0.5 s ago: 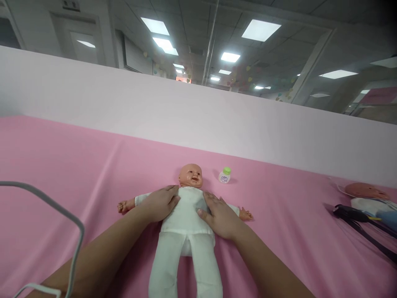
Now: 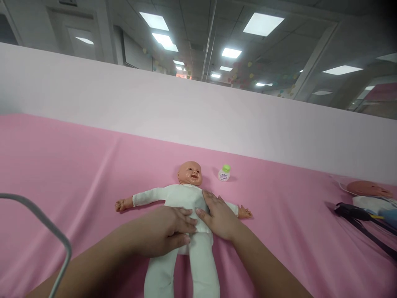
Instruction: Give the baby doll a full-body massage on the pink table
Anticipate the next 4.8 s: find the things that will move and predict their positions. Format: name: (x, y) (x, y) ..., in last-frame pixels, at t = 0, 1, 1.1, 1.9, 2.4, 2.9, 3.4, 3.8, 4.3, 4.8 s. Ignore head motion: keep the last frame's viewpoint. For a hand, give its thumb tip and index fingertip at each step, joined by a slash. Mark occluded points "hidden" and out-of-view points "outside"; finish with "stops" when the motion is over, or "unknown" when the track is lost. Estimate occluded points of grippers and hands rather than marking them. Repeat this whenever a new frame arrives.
left hand: (189, 238)/(203, 230) (178, 196)/(178, 187) (178, 196)/(179, 188) (175, 202)/(177, 182) (133, 204)/(139, 186) (141, 186)/(141, 175) (142, 182)/(142, 175) (142, 178)/(141, 177) stops
right hand: (196, 210)/(203, 191) (189, 250)/(177, 225) (182, 262)/(170, 230) (210, 207)/(215, 194) (245, 224)/(244, 220) (242, 207)/(241, 204) (241, 192)/(239, 192) (238, 193)/(238, 196) (241, 195)/(237, 193) (240, 191)/(236, 194)

